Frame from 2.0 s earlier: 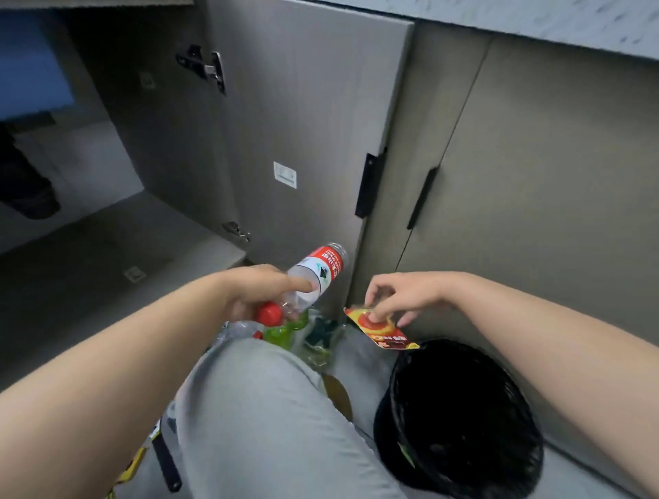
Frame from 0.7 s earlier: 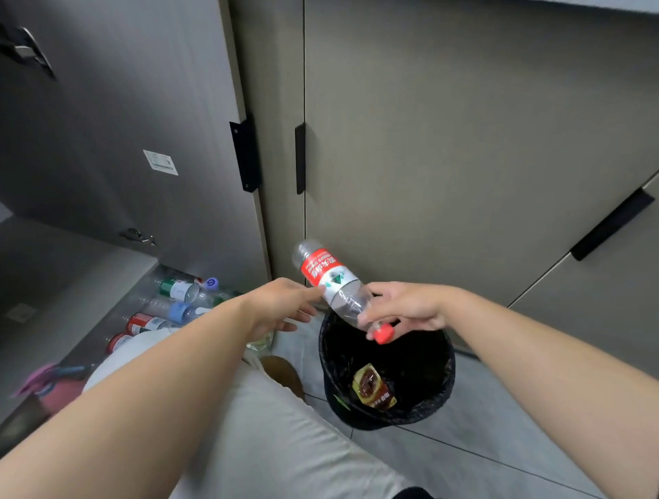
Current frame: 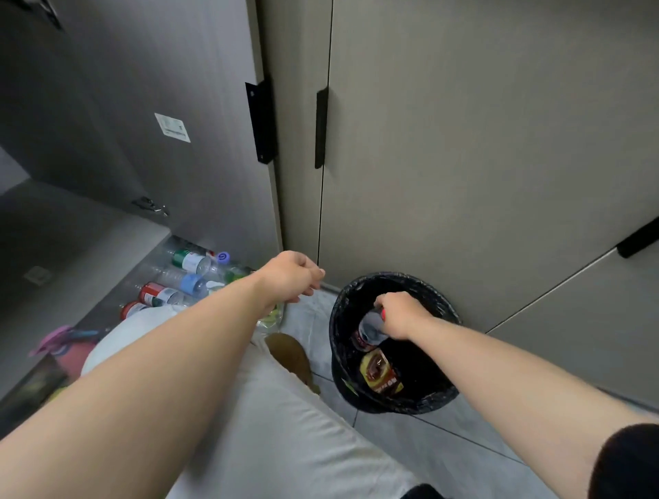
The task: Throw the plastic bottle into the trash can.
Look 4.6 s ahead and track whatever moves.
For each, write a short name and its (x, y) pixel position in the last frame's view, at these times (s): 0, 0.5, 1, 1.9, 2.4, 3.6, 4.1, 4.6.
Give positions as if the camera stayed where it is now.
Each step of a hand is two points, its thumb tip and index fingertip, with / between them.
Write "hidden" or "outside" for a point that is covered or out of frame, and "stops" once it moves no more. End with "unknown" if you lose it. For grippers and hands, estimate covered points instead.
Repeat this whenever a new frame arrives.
red-capped water bottle with red label: (370, 329) (355, 332) stops
red-capped water bottle with red label: (165, 296) (165, 296) (165, 296) (165, 296) (165, 296) (145, 295) (196, 210) (411, 295)
white-capped bottle with dark green label: hidden hidden hidden (107, 345) (107, 357) (119, 323) (154, 235) (326, 249)
left hand: (320, 268)/(319, 276) (308, 266)/(312, 273) (245, 239)/(245, 245) (109, 377)/(114, 376) (124, 345)/(112, 361) (131, 315)/(132, 326) (156, 221)/(159, 236) (318, 243)/(297, 235)
right hand: (381, 327)/(378, 311) (361, 332)/(363, 317) (316, 244)/(303, 249) (161, 371)/(176, 362) (128, 394)/(136, 390) (160, 298)/(176, 296) (169, 160)/(187, 160) (392, 246)/(398, 247)

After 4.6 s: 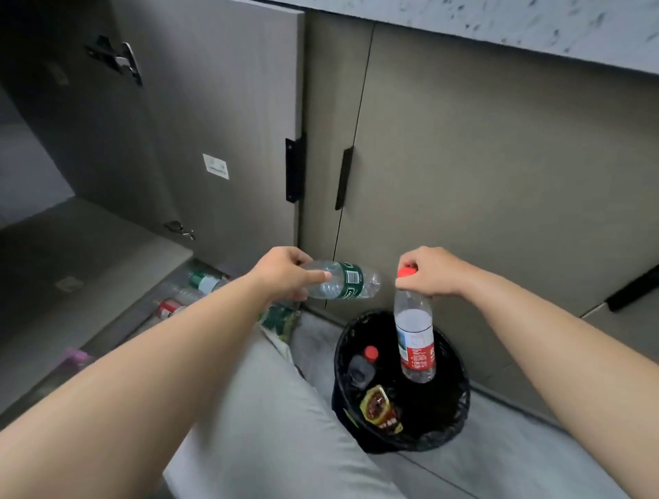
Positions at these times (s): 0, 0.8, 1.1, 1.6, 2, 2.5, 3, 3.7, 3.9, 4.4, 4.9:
red-capped water bottle with red label: (415, 329) (383, 357) stops
white-capped bottle with dark green label: (340, 281) (334, 292) (340, 291) (367, 317) (400, 365) (406, 375) (407, 377) hidden hidden hidden hidden
red-capped water bottle with red label: (173, 309) (173, 309) (173, 309) (173, 309) (173, 309) (173, 309) (173, 309) (173, 309) (173, 309) (172, 328) (148, 346)
left hand: (333, 275)/(315, 267) (347, 267)/(337, 249) (356, 277)/(351, 250) (376, 299)/(375, 274) (353, 289)/(350, 287) (336, 289)/(341, 292) (336, 281)/(342, 284) (123, 312)/(127, 315) (145, 329)/(151, 331) (159, 340)/(152, 347) (154, 338)/(154, 344)
right hand: (399, 283)/(405, 285) (392, 355)/(389, 333) (383, 258)/(373, 266) (366, 277)/(374, 267) (410, 336)/(416, 326) (426, 364)/(428, 356) (412, 343)/(422, 333) (180, 289)/(183, 289) (181, 329)/(195, 322) (173, 347)/(191, 329) (180, 325)/(180, 323)

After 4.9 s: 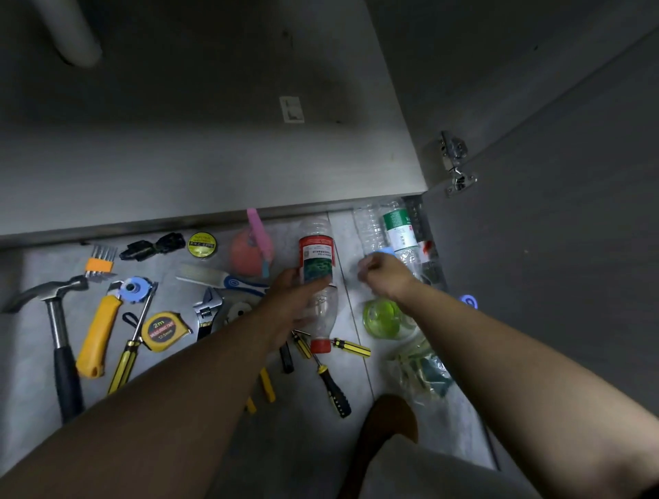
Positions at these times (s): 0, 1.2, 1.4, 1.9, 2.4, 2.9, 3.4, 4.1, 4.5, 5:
red-capped water bottle with red label: (318, 278) (560, 340) outside outside outside outside outside outside outside outside
clear bottle with light blue label: (377, 247) outside hidden hidden outside outside hidden hidden hidden outside
left hand: (331, 278)/(319, 273) (592, 358)/(540, 325) outside outside outside outside outside outside outside outside
right hand: (358, 277)/(356, 270) outside/(652, 373) outside outside outside outside outside outside outside outside

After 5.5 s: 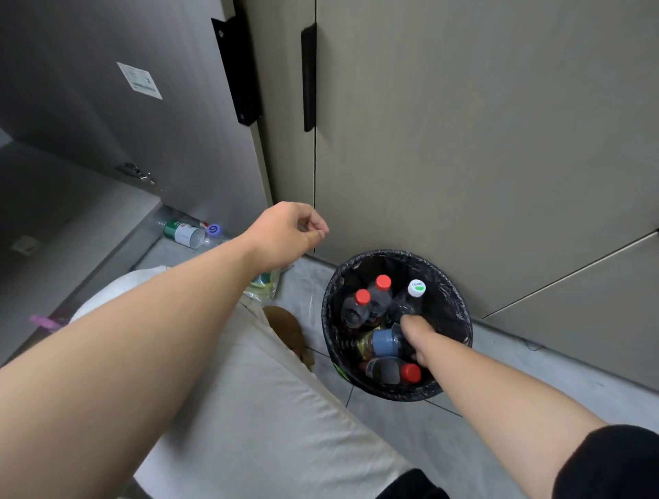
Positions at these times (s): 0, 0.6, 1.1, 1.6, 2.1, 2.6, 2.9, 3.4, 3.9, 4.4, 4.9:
red-capped water bottle with red label: (388, 371) (388, 371) (382, 350) (380, 355) (365, 361) stops
clear bottle with light blue label: (382, 343) (353, 339) (348, 335) stops
green-capped bottle with green and white label: (185, 234) (185, 234) (185, 234) (185, 234) (185, 234) (185, 234) (185, 234) (185, 234) (178, 250) (140, 283) (141, 285)
clear bottle with white and red label: hidden hidden hidden hidden hidden hidden hidden hidden (188, 225) (186, 225) (167, 236)
left hand: (318, 231)/(325, 234) (321, 238)/(327, 240) (316, 236)/(323, 239) (318, 238)/(324, 242) (314, 242)/(319, 245) (289, 239)/(294, 243) (156, 226)/(162, 232) (121, 275)/(131, 270) (142, 281)/(142, 280) (144, 282)/(138, 283) (149, 287)/(142, 286)
right hand: (402, 320)/(398, 327) (348, 302)/(340, 337) (413, 343)/(398, 318) (400, 352)/(397, 336) (381, 370)/(369, 352) (378, 316)/(380, 322) (245, 226)/(230, 233) (161, 245)/(167, 242) (166, 263)/(186, 249) (166, 251)/(180, 231) (178, 254)/(178, 229)

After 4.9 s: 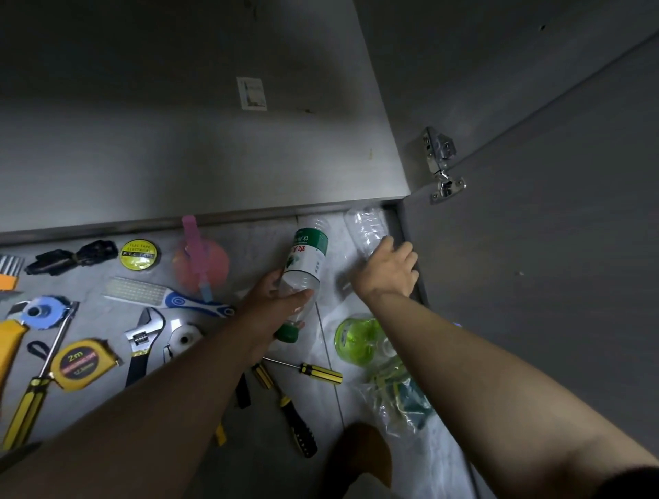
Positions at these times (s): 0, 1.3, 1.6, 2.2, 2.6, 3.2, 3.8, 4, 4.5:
green-capped bottle with green and white label: (303, 271) outside outside outside outside outside outside outside outside
clear bottle with white and red label: (375, 244) outside outside outside outside outside stops
left hand: (313, 293)/(303, 275) outside outside outside outside unknown
right hand: (360, 270)/(388, 244) outside unknown

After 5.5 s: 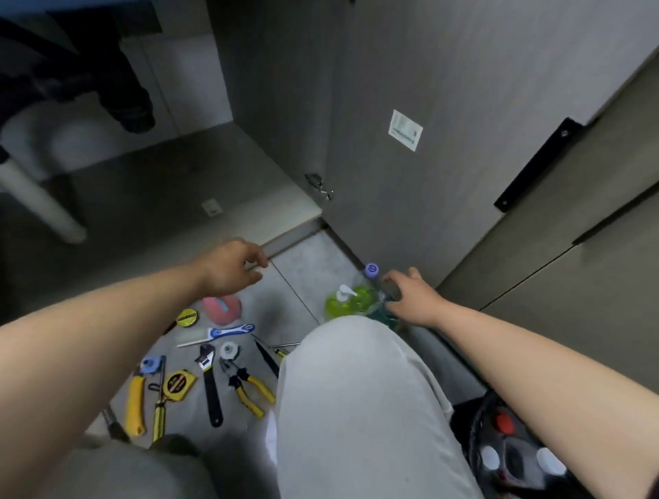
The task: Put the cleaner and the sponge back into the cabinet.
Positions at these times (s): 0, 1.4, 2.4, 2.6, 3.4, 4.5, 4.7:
purple-capped bottle of green liquid: (367, 287) (312, 235) stops
green soap bottle with white pump: (341, 303) (341, 303) (325, 281) (323, 261) (307, 244) stops
pink spray bottle: (221, 308) (223, 297) (259, 283) (254, 286) (284, 289) (336, 270) (341, 270)
left hand: (258, 276)/(263, 268) (242, 275)/(240, 277) (262, 270)/(267, 260) (261, 271)/(267, 263) (292, 266)/(298, 259) (294, 263)/(302, 262) (303, 275)/(308, 274)
right hand: (385, 307)/(382, 284) (316, 219)/(312, 215) (334, 262)/(335, 263) (335, 244)/(337, 248) (297, 265)/(305, 263) (355, 278)/(364, 277) (363, 318)/(376, 337)

